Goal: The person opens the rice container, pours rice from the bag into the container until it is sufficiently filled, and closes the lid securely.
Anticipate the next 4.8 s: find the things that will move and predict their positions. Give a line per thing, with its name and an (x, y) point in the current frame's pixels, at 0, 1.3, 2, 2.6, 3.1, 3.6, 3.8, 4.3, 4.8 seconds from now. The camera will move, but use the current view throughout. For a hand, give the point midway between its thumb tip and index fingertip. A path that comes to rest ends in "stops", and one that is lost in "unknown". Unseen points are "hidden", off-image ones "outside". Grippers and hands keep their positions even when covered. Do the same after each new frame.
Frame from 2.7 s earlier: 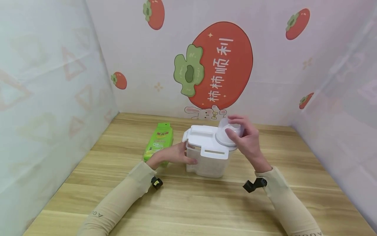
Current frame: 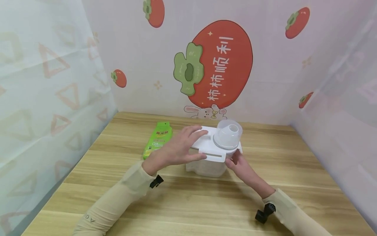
right hand: (226, 149) (221, 150) (220, 150) (221, 149) (221, 149) (221, 148) (223, 149) (235, 136) (232, 138)

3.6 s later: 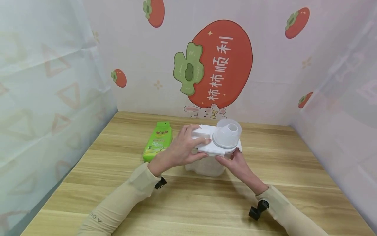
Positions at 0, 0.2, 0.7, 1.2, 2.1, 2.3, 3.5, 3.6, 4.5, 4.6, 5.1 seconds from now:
white latching lid with clear cup: (213, 140) (213, 141) (212, 139) (213, 135) (212, 132) stops
left hand: (209, 151) (209, 151) (207, 150) (203, 143) (198, 132) (198, 133) (211, 143) (211, 143) (209, 144) (208, 143) (214, 140)
right hand: (220, 148) (223, 149) (235, 136) (232, 138) (225, 144) stops

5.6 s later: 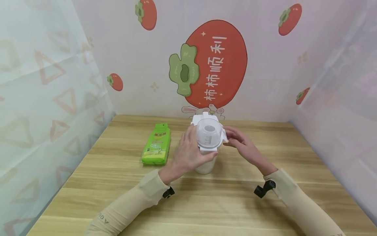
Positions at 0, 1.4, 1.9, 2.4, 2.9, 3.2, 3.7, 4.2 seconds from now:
translucent plastic rice container: (205, 162) (204, 161) (204, 157) (204, 152) stops
left hand: (208, 140) (200, 141) (193, 134) (186, 130) (193, 132) stops

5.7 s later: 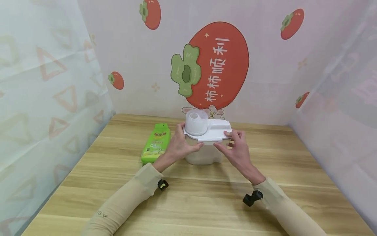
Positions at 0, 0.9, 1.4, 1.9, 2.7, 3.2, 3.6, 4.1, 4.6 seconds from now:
left hand: (196, 134) (196, 133) (194, 134) (194, 137) (191, 128) (194, 132) (205, 143) (210, 147) (210, 147)
right hand: (220, 139) (220, 139) (229, 138) (231, 134) (229, 141) (224, 144) stops

